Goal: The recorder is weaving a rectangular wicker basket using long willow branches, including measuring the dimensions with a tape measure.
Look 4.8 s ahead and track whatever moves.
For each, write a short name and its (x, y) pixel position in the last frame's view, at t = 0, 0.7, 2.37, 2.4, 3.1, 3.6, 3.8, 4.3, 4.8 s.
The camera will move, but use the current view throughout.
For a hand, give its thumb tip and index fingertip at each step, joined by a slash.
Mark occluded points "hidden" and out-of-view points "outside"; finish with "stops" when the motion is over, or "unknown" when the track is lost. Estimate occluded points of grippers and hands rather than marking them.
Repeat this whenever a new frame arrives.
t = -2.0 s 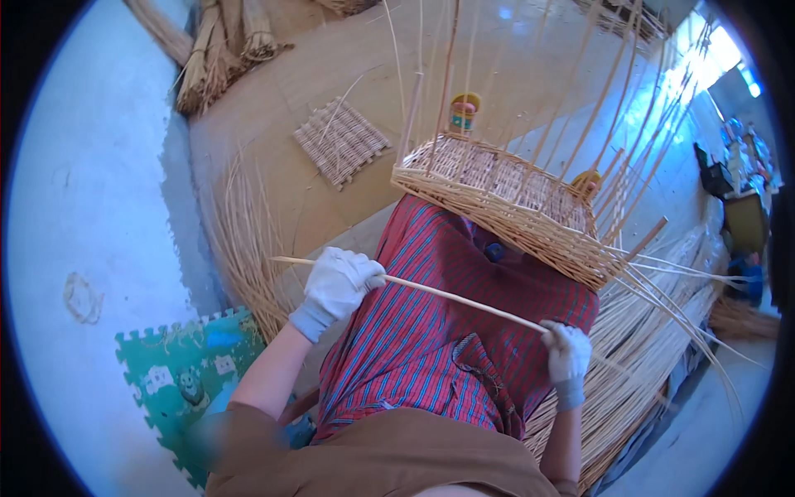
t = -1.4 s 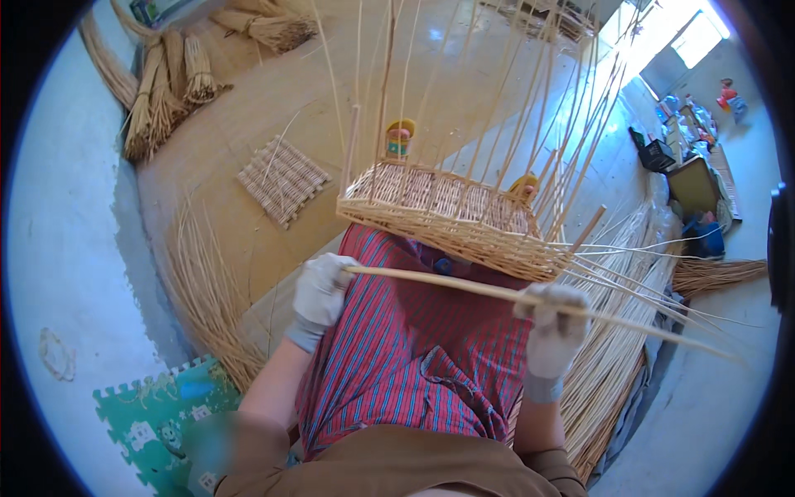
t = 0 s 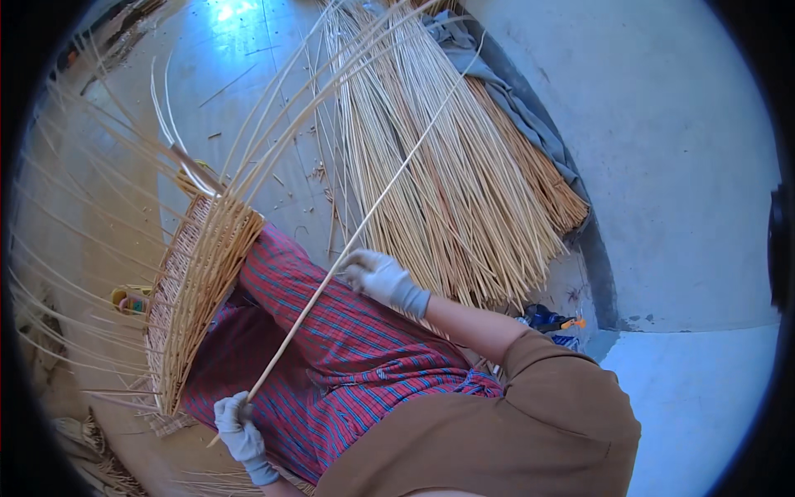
single long willow rod: (354, 239) (313, 225) (328, 226) (328, 225) (320, 229) (317, 232) (312, 235) (302, 237) (298, 241)
left hand: (245, 404)/(241, 395) (250, 411)/(245, 406) (258, 405)/(256, 400) (258, 404)/(256, 399) (257, 402)/(257, 397) stops
right hand: (350, 272)/(344, 271) (363, 254)/(374, 233) (429, 222)/(431, 223) (427, 223)/(429, 224) (396, 248)/(397, 245) (401, 248)/(405, 244) (402, 256)/(405, 251) (403, 270)/(407, 263) (401, 277)/(407, 276)

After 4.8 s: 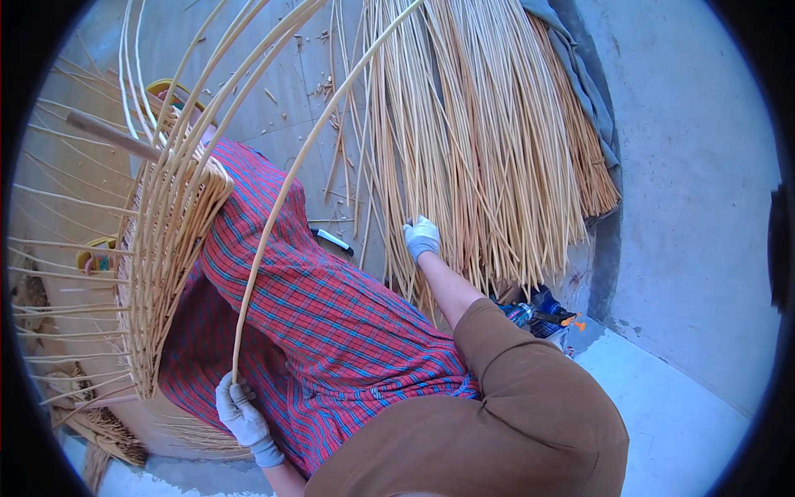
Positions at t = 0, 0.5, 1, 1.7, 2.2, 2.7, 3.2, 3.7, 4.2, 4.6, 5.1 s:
single long willow rod: (287, 183) (287, 184) (288, 189) (292, 182) (284, 175) (278, 182) (268, 184) (268, 198) (269, 214) stops
right hand: (405, 225)/(412, 224) (401, 231)/(414, 222) (401, 221)/(417, 218) (400, 219)/(412, 212) (448, 221)/(449, 206) (418, 231)/(423, 231) (411, 238)/(423, 231) (402, 245)/(421, 231) (445, 239)/(445, 228) (442, 241)/(449, 228) (429, 242)/(440, 231)

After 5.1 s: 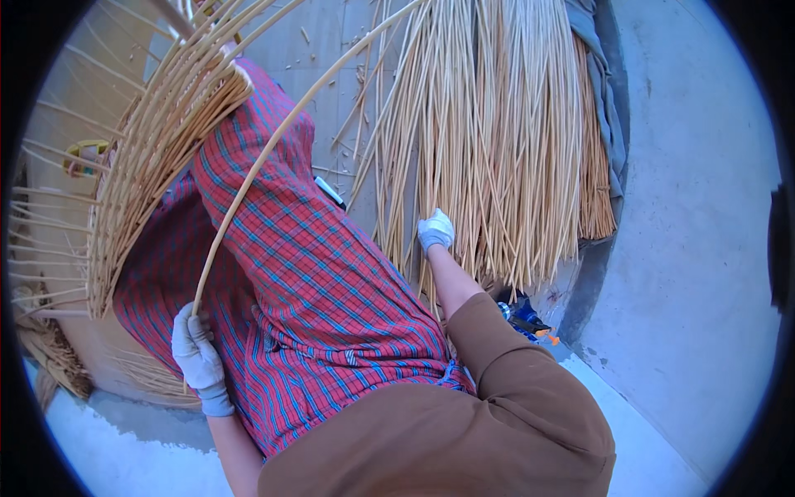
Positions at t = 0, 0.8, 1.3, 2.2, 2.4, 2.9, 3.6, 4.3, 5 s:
single long willow rod: (268, 149) (272, 156) (276, 157) (269, 162) (270, 160) (258, 159) (269, 134) (286, 100) (321, 123)
large bunch of willow rods: hidden hidden hidden hidden hidden (423, 170) (446, 170) (477, 163) (476, 150)
left hand: (192, 316)/(196, 304) (194, 316)/(196, 305) (192, 316)/(193, 305) (191, 318)/(192, 307) (190, 317)/(191, 306) (189, 317)/(190, 305) (187, 310)/(186, 298) (163, 345)/(154, 333) (440, 223)/(442, 211)
right hand: (422, 222)/(435, 214) (416, 219)/(429, 217) (410, 219)/(425, 214) (409, 213)/(418, 210) (407, 215)/(414, 210) (411, 211)/(416, 211) (432, 224)/(439, 213) (473, 233)/(466, 221) (452, 237)/(441, 217)

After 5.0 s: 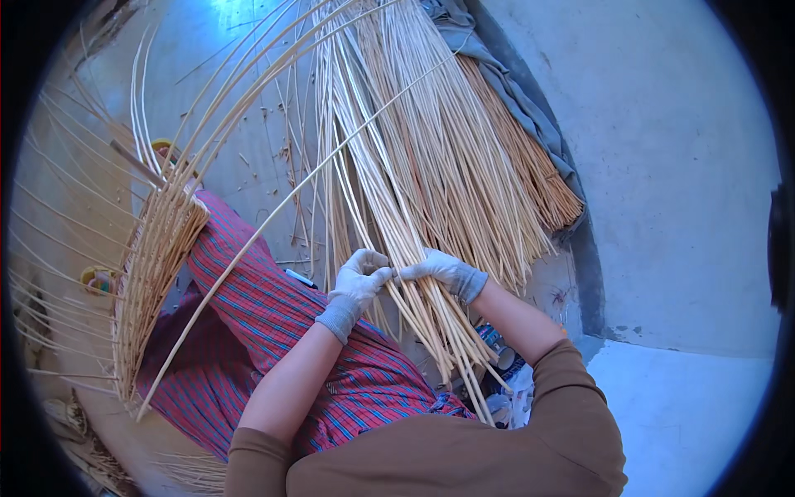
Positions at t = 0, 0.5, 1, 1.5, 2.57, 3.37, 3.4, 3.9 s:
large bunch of willow rods: (383, 199) (384, 186) (402, 173) (402, 140) (466, 144) (225, 197) (225, 210) (228, 210)
small bunch of willow rods: (352, 205) (339, 208) (341, 180) (330, 196) stops
left hand: (386, 270)/(386, 260) (369, 263)/(351, 240) (366, 255)/(357, 232) (389, 267)/(381, 243) (187, 367)/(170, 331) (180, 254)/(198, 232) (180, 263)/(200, 240) (291, 339)/(301, 331)
right hand: (398, 277)/(389, 266) (417, 270)/(420, 249) (453, 265)/(439, 251) (460, 257)/(462, 241) (532, 170)/(530, 173) (242, 340)/(230, 339) (256, 349)/(243, 350) (370, 271)/(374, 266)

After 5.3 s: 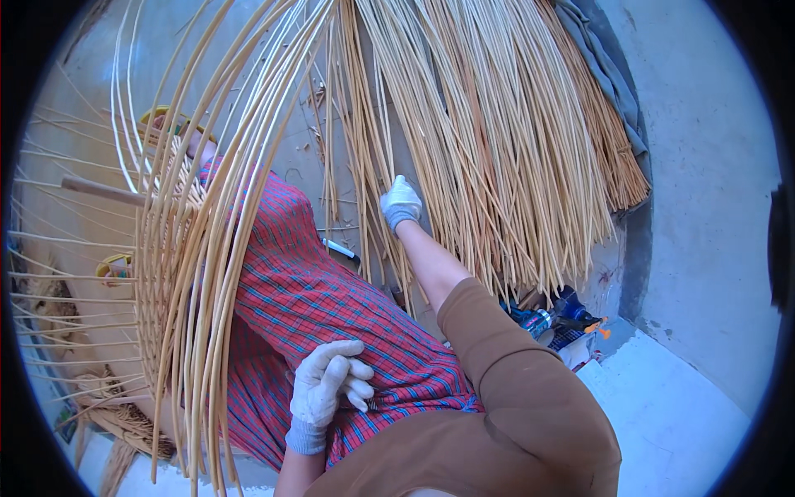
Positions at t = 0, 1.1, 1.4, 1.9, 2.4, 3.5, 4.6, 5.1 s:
small bunch of willow rods: (366, 149) (366, 161) (365, 160) (381, 152) (365, 152) (388, 169) (306, 115) (366, 129)
left hand: (337, 357)/(354, 346) (329, 359)/(351, 345) (329, 361)/(351, 344) (331, 360)/(353, 342) (329, 360)/(351, 340) (419, 234)/(374, 193) (291, 257)/(266, 195) (347, 244)/(323, 192)
right hand: (390, 193)/(397, 187) (366, 226)/(378, 219) (360, 230)/(372, 226) (388, 223)/(396, 218) (364, 229)/(382, 219) (409, 183)/(367, 199) (375, 154)/(355, 142) (378, 172)/(360, 156)

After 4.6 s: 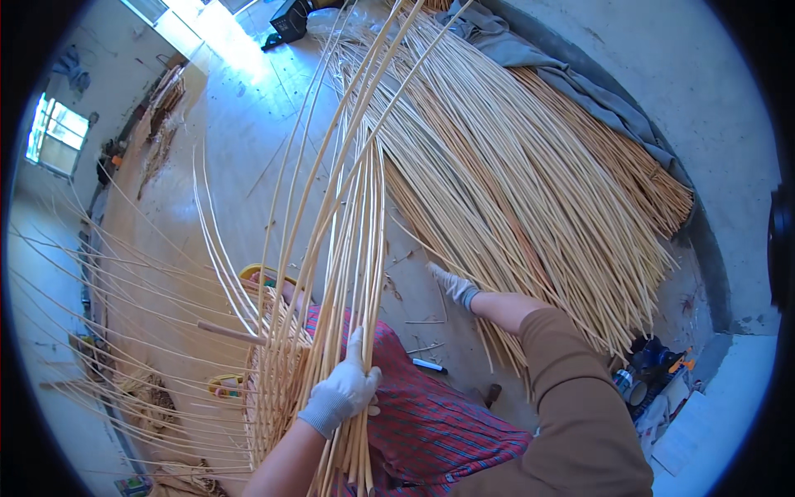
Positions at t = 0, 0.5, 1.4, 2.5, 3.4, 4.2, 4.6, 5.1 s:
single long willow rod: hidden hidden hidden hidden hidden (335, 326) (335, 326) (301, 423)
large bunch of willow rods: (342, 273) (342, 273) (342, 273) (336, 352) (376, 345) (411, 432) (412, 472) (402, 471)
small bunch of willow rods: (370, 273) (417, 270) (400, 274) hidden hidden hidden hidden hidden
left hand: (381, 375)/(356, 333) (428, 360)/(402, 322) (403, 366)/(379, 321) (352, 447)/(291, 412) outside outside outside (307, 475)/(310, 474)
right hand: (446, 276)/(427, 270) (452, 292)/(434, 281) (474, 291)/(467, 270) (481, 287)/(468, 270) (476, 279)/(465, 272) (399, 427)/(383, 411) (528, 297)/(537, 264) (370, 466)/(365, 451)

